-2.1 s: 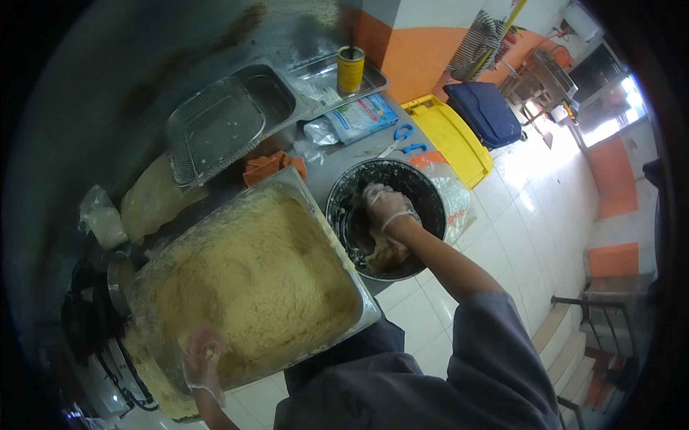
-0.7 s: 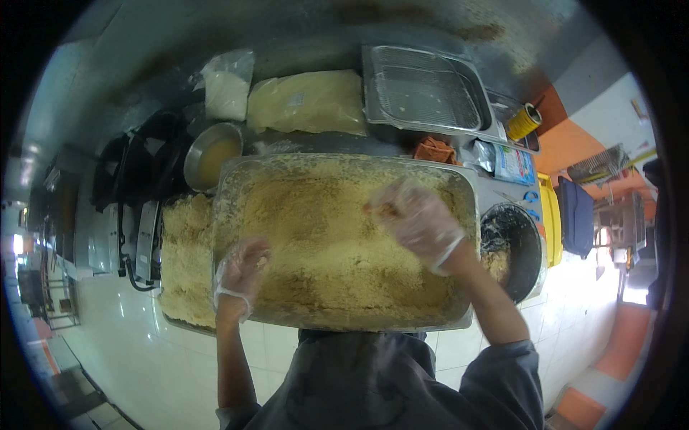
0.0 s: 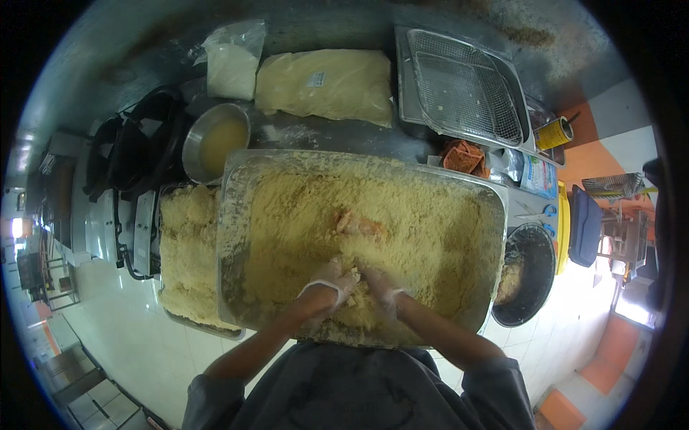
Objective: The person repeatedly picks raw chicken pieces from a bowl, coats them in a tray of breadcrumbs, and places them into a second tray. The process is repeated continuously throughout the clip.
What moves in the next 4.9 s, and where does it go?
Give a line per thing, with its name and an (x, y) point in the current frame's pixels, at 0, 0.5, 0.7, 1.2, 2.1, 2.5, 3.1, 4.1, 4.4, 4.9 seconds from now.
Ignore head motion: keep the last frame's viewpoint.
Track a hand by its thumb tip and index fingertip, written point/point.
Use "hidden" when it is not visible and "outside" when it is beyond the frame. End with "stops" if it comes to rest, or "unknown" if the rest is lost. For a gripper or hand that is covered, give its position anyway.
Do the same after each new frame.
left hand: (360, 275)/(343, 265) (342, 244)/(310, 215) (342, 295)/(320, 277) (350, 230)/(349, 221) (297, 289)/(290, 280) (276, 298)/(267, 287) (268, 296)/(259, 288) (267, 293)/(252, 283) (271, 294)/(259, 279) (287, 279)/(275, 256)
right hand: (354, 265)/(352, 266) (400, 257)/(399, 256) (380, 300)/(385, 291) (381, 239)/(374, 221) (334, 245)/(319, 206) (331, 267)/(317, 233) (298, 261)/(296, 209) (329, 270)/(326, 234) (346, 286)/(346, 248) (337, 269)/(342, 237)

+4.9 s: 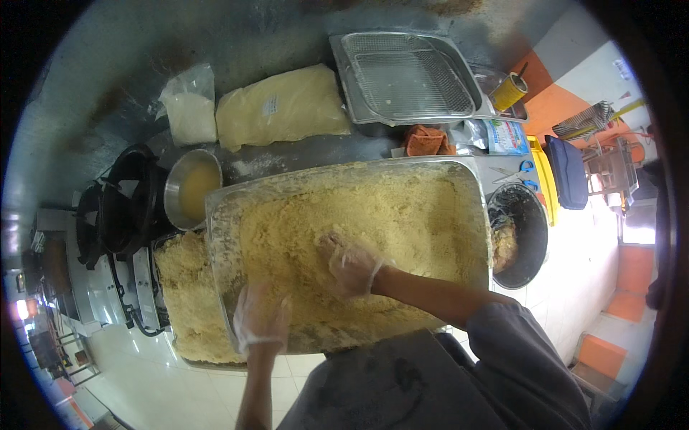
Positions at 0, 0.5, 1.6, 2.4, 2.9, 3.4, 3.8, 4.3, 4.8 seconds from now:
left hand: (288, 301)/(272, 282) (330, 246)/(304, 232) (334, 254)/(315, 236) (333, 277)/(329, 278) (275, 268)/(281, 247) (279, 321)/(267, 313) (282, 323)/(266, 309) (283, 321)/(268, 311) (278, 315)/(263, 309)
right hand: (335, 280)/(332, 249) (358, 284)/(359, 254) (409, 269)/(405, 265) (350, 289)/(353, 287) (357, 225)/(340, 208) (310, 274)/(300, 237) (294, 254)/(293, 233) (314, 269)/(303, 236) (321, 277)/(313, 240)

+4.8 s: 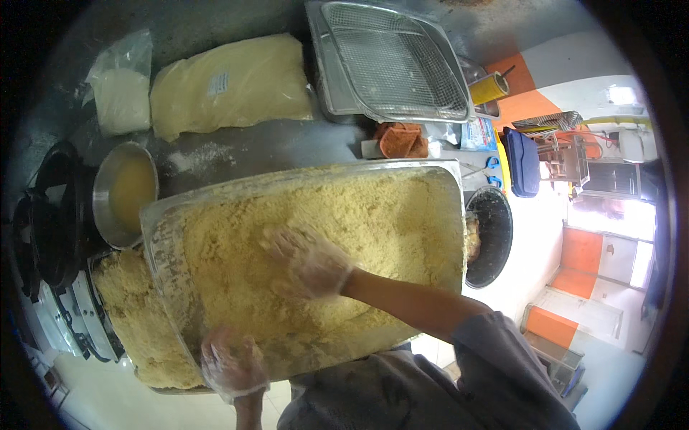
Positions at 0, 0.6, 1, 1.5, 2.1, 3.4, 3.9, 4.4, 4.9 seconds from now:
raw chicken piece: hidden hidden hidden hidden (323, 246) (196, 343) (176, 376) (196, 360) (183, 375)
left hand: (244, 338)/(225, 332) (240, 340)/(221, 333) (239, 339)/(216, 330) (225, 384)/(205, 378) (277, 376)/(277, 376) (154, 400)/(151, 385) (175, 404)/(156, 371) (200, 378)/(189, 371) (204, 393)/(208, 370)
right hand: (282, 286)/(269, 244) (259, 297)/(254, 251) (288, 274)/(268, 242) (346, 274)/(351, 267) (322, 244)/(323, 233) (193, 388)/(169, 352) (174, 399)/(158, 379) (173, 367)/(168, 358) (167, 379)/(154, 361)

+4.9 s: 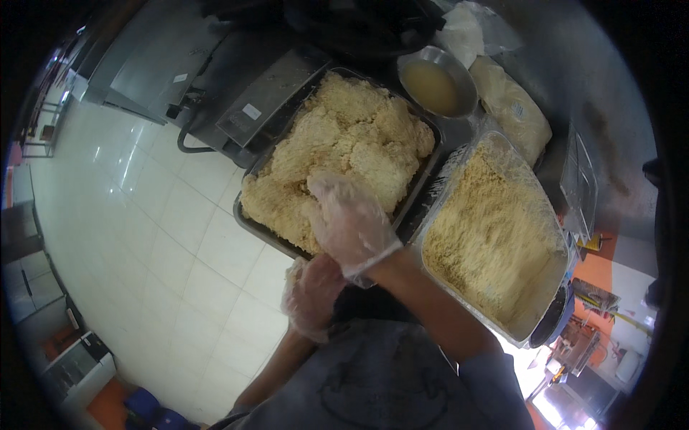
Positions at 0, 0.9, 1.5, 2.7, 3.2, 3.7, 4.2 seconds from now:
raw chicken piece: (321, 231) (314, 239) (326, 229) (361, 243) hidden hidden hidden
raw chicken piece: hidden hidden hidden hidden hidden (511, 301) (521, 290)
left hand: (303, 267)/(325, 252) (233, 226)/(226, 203) (322, 189)/(298, 147) (301, 234)/(277, 185) (479, 268)/(486, 249) (463, 262)/(468, 249) (457, 256)/(462, 241)
right hand: (310, 216)/(314, 188) (288, 248)/(301, 194) (311, 260)/(331, 209) (481, 289)/(481, 265) (555, 314)/(551, 310) (520, 312)/(523, 304) (526, 299)/(527, 292)

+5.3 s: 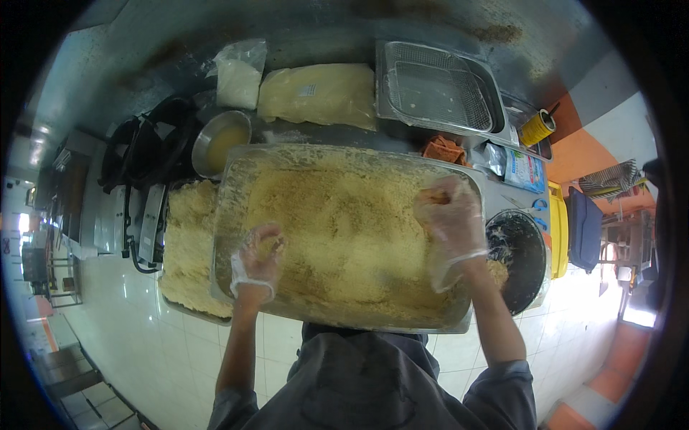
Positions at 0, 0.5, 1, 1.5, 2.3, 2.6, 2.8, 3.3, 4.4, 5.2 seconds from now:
raw chicken piece: (435, 198) (340, 223) (340, 223) (340, 223) hidden hidden hidden hidden hidden hidden
left hand: (278, 247)/(275, 229) (308, 229)/(294, 203) (308, 219)/(305, 198) (324, 282)/(319, 278) (309, 245)/(288, 240) (342, 275)/(326, 277) (338, 241)/(335, 242) (382, 220)/(370, 186) (336, 243)/(365, 211) (376, 272)/(402, 245)
right hand: (415, 201)/(421, 193) (362, 233)/(390, 205) (381, 231)/(381, 208) (349, 274)/(355, 269) (382, 255)/(377, 239) (339, 272)/(340, 275) (348, 249)/(344, 251) (409, 221)/(406, 215) (423, 236)/(426, 217) (441, 227)/(440, 213)

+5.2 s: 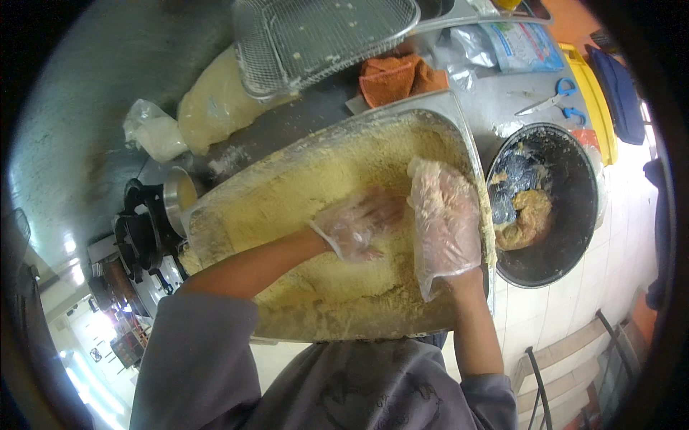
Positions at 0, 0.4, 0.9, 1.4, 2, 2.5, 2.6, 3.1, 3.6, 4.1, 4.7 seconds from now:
left hand: (382, 254)/(401, 210) (347, 215)/(354, 174) (384, 245)/(399, 209) (338, 232)/(346, 197) (375, 251)/(383, 206) (361, 234)/(364, 183) (371, 235)/(375, 180) (401, 251)/(413, 199) (355, 215)/(352, 173) (318, 224)/(317, 192) (275, 277)/(276, 259)
right hand: (420, 200)/(416, 174) (410, 199)/(406, 177) (412, 195)/(414, 171) (419, 193)/(429, 164) (430, 198)/(429, 171) (435, 202)/(417, 174) (437, 203)/(415, 174) (428, 207)/(413, 173) (409, 220)/(402, 184) (391, 222)/(401, 176) (341, 209)/(364, 197)

